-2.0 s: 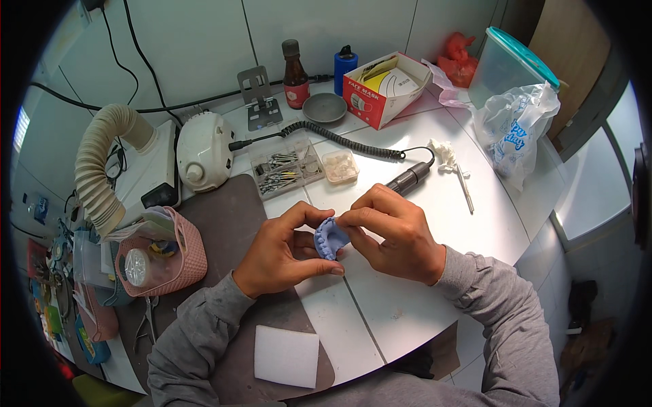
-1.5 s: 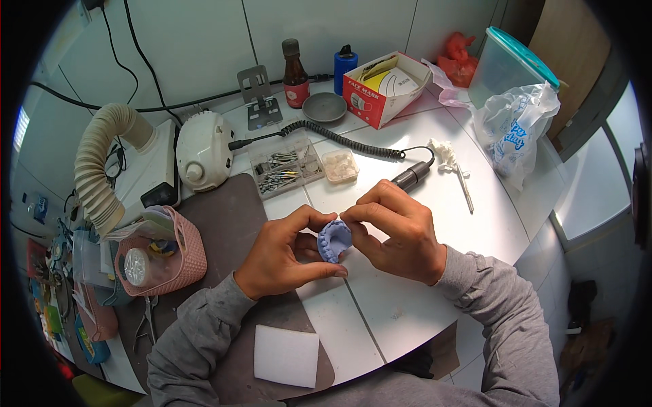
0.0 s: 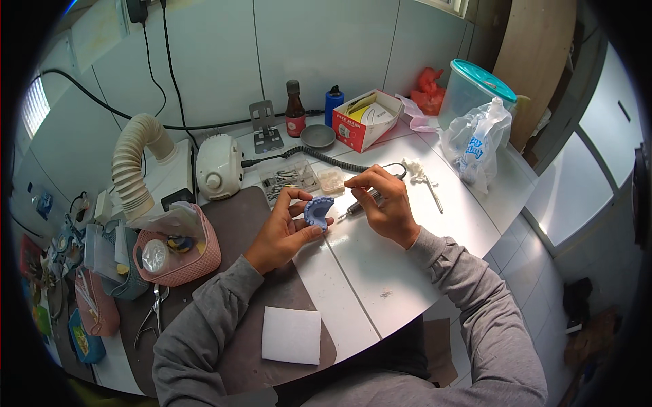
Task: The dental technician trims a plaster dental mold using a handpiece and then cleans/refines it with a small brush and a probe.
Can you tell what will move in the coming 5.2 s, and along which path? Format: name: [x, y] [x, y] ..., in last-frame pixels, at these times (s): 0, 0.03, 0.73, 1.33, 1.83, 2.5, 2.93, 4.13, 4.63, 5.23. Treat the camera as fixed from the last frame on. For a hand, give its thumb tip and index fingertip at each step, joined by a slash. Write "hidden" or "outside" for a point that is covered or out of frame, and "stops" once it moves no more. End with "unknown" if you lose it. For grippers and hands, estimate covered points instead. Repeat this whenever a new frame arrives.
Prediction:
blue plaster dental mold: [318, 212] [318, 212] [312, 211] [313, 213] [318, 213] [318, 219] [313, 206] [322, 220] [315, 220] [318, 226]
small thin metal probe: [343, 187] [343, 186] [341, 189] [341, 193] [338, 204] [332, 217] [332, 208] [334, 212] [333, 210] [332, 217]
left hand: [319, 227]/[311, 195] [319, 227]/[311, 195] [310, 224]/[317, 191] [311, 221]/[319, 192] [320, 229]/[320, 193] [329, 247]/[321, 194] [327, 232]/[318, 183] [330, 243]/[322, 194] [329, 241]/[313, 200] [332, 244]/[329, 203]
right hand: [354, 190]/[350, 183] [354, 190]/[349, 183] [353, 195]/[346, 186] [350, 200]/[346, 191] [347, 206]/[343, 201] [340, 220]/[339, 214] [341, 213]/[339, 206] [340, 217]/[340, 209] [344, 216]/[339, 207] [341, 226]/[341, 216]

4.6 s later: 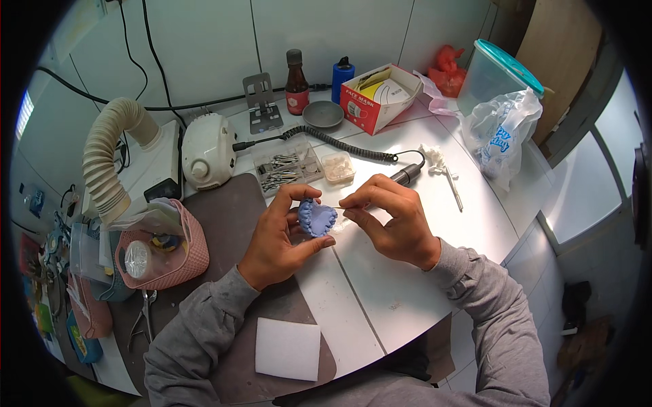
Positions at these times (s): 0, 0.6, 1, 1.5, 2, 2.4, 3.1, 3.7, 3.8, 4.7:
blue plaster dental mold: [317, 218] [321, 226] [323, 229] [324, 230] [323, 226] [320, 227] [320, 227] [319, 226] [319, 226] [317, 219]
small thin metal probe: [338, 208] [337, 216] [336, 217] [337, 219] [337, 220] [335, 220] [335, 221] [335, 220] [335, 220] [339, 207]
left hand: [333, 243]/[315, 195] [336, 247]/[334, 200] [336, 249]/[338, 203] [338, 252]/[337, 203] [334, 244]/[340, 199] [332, 245]/[336, 202] [332, 245]/[330, 204] [331, 245]/[328, 204] [331, 246]/[328, 204] [331, 242]/[316, 199]
right hand: [351, 214]/[346, 204] [347, 226]/[348, 215] [344, 230]/[345, 218] [342, 232]/[345, 220] [347, 229]/[345, 220] [345, 230]/[344, 221] [343, 233]/[345, 221] [345, 231]/[342, 222] [344, 231]/[343, 222] [347, 212]/[349, 205]

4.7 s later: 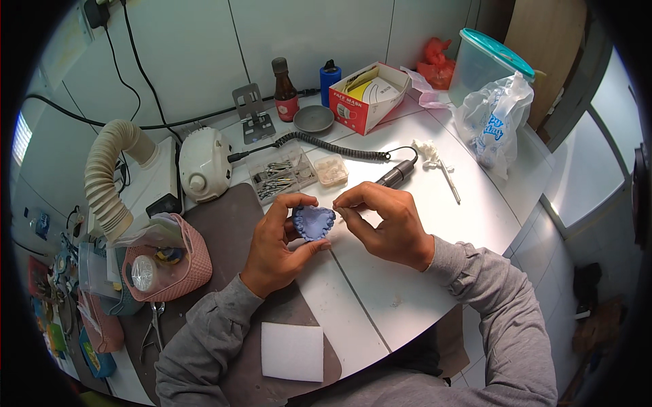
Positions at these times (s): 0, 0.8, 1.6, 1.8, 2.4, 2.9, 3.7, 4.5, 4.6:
small thin metal probe: [334, 209] [338, 210] [342, 205] [339, 205] [333, 214] [331, 220] [328, 228] [334, 220] [334, 221]
left hand: [329, 244]/[312, 203] [327, 242]/[305, 192] [323, 239]/[307, 184] [323, 239]/[310, 181] [331, 251]/[322, 194] stops
right hand: [342, 214]/[344, 207] [347, 214]/[347, 208] [351, 211]/[351, 205] [347, 210]/[348, 203] [343, 218]/[337, 209] [336, 229]/[327, 222] [340, 233]/[334, 226] [345, 223]/[343, 216] [344, 224]/[342, 218]

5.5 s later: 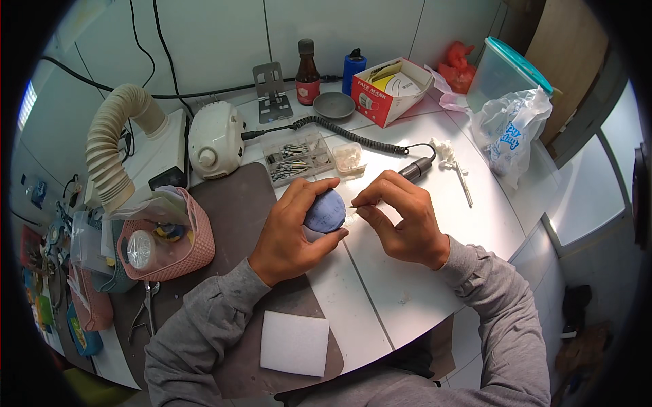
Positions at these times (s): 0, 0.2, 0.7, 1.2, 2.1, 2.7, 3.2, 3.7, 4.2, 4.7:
blue plaster dental mold: [325, 211] [324, 206] [326, 195] [324, 195] [331, 203] [332, 205] [332, 204] [334, 208] stops
small thin metal probe: [351, 207] [353, 203] [356, 200] [353, 205] [350, 214] [352, 217] [349, 220] [353, 214] [352, 225] [355, 224]
left hand: [343, 233]/[336, 181] [342, 232]/[336, 176] [331, 222]/[324, 160] [330, 219]/[328, 166] [315, 200]/[332, 174] [316, 200]/[332, 173] [330, 213]/[335, 171] [331, 217]/[337, 175] stops

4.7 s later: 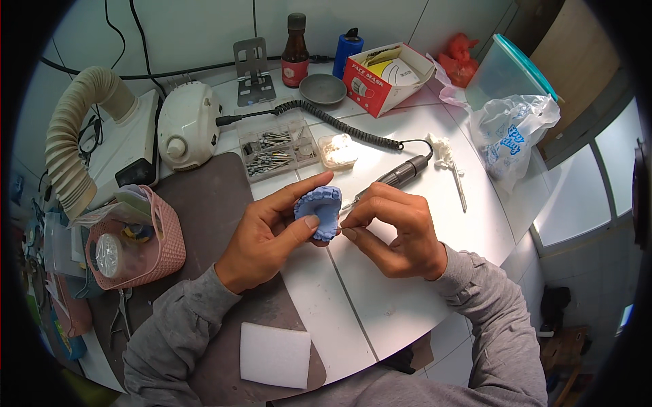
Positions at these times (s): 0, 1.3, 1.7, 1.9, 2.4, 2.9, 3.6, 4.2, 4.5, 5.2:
small thin metal probe: [340, 229] [340, 229] [341, 229] [342, 220] [337, 230] [339, 228] [336, 230] [337, 224] [337, 229] [342, 211]

